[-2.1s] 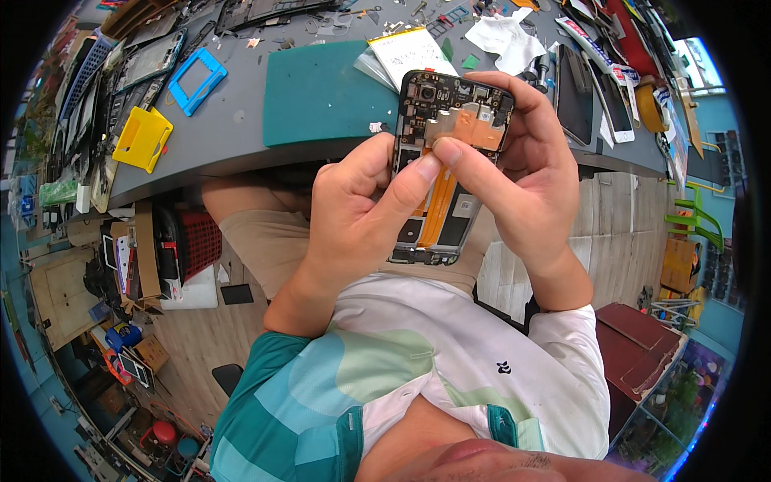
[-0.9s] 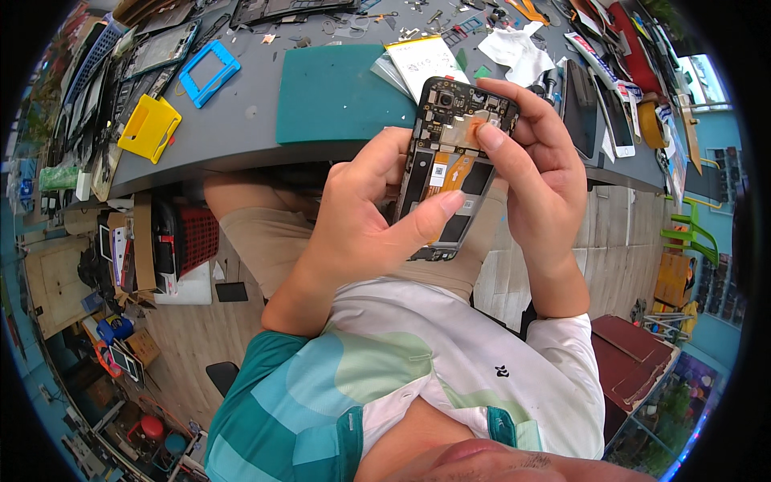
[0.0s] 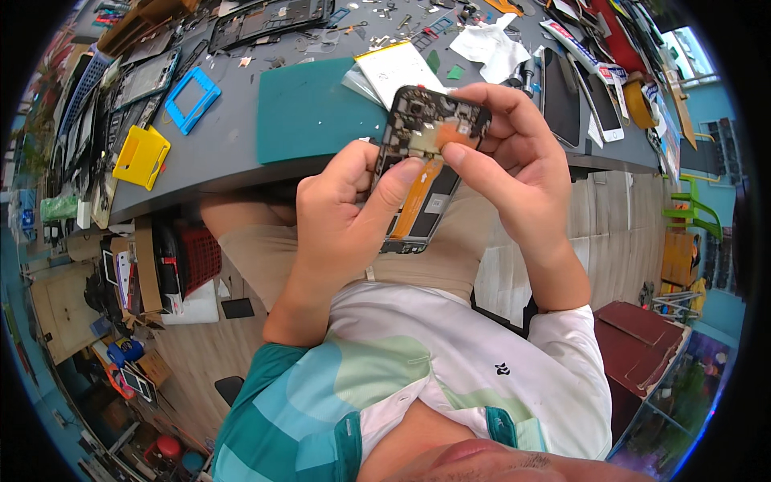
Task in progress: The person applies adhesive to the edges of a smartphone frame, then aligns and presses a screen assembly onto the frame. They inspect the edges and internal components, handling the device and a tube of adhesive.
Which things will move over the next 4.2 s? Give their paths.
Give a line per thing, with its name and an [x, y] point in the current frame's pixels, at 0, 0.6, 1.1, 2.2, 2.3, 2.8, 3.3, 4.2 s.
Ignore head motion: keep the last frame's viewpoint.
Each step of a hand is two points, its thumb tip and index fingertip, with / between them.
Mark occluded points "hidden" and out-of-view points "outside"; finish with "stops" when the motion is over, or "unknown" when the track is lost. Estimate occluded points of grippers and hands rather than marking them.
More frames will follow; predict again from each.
opened smartphone frame with orange flex cable: [424, 169] [421, 179] [425, 167] [403, 205] [399, 212] [399, 217] [400, 225] [400, 227]
left hand: [408, 163]/[402, 172] [420, 174]/[391, 193] [427, 179]/[395, 191] [404, 190]/[381, 201] [402, 197]/[375, 209] [409, 208]/[378, 206] [401, 220]/[376, 214] [405, 216]/[377, 212]
right hand: [453, 151]/[456, 93] [447, 155]/[458, 103] [432, 164]/[447, 106] [470, 170]/[462, 123] [466, 175]/[454, 137] [463, 178]/[449, 153] [458, 196]/[454, 170] [451, 205]/[448, 167]

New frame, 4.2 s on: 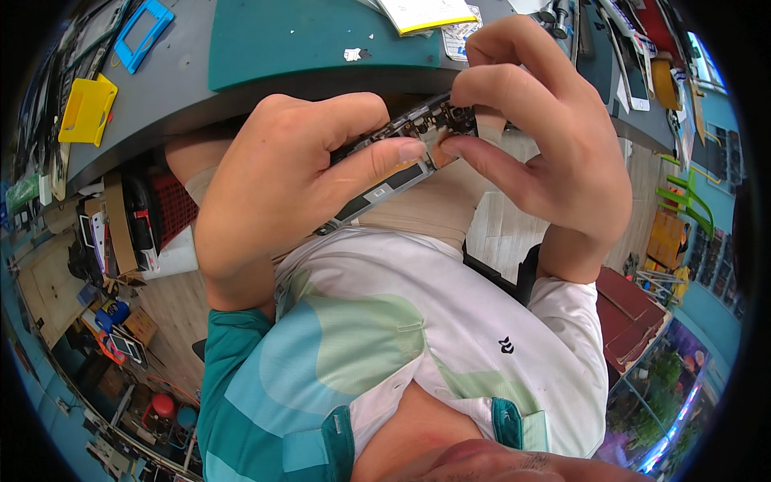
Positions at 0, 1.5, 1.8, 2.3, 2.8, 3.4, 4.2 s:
opened smartphone frame with orange flex cable: [398, 166] [407, 148] [407, 152] [395, 145] [403, 143] [392, 124] [400, 123]
left hand: [404, 152]/[366, 146] [404, 143]/[377, 140] [403, 144]/[375, 146] [389, 124]/[365, 141] [395, 125]/[365, 143] [370, 100]/[366, 117] [384, 112]/[382, 110]
right hand: [466, 144]/[471, 93] [436, 122]/[433, 88] [433, 119]/[425, 76] [456, 86]/[434, 57] [452, 86]/[447, 64] [452, 84]/[434, 44] [459, 70]/[443, 41]

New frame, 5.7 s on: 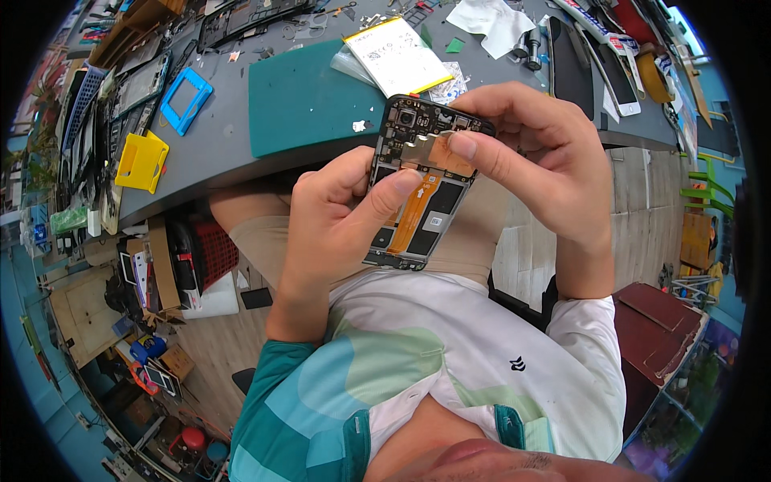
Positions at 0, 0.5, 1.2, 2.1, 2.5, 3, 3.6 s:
opened smartphone frame with orange flex cable: [425, 182] [423, 184] [414, 183] [277, 143] [297, 135] [284, 143] [319, 131]
white phone battery with yellow edges: [398, 58] [398, 58] [398, 58] [398, 56] [424, 23] [367, 103] [397, 110]
left hand: [411, 176]/[415, 169] [410, 181]/[410, 170] [396, 169]/[407, 160] [220, 128]/[267, 114] [228, 106]/[289, 86] [219, 131]/[269, 94] [271, 106]/[308, 88]
right hand: [462, 147]/[453, 114] [460, 155]/[454, 118] [447, 146]/[446, 118] [422, 34]/[436, 29] [457, 9]/outside [382, 148]/[382, 120] [416, 97]/[414, 73]

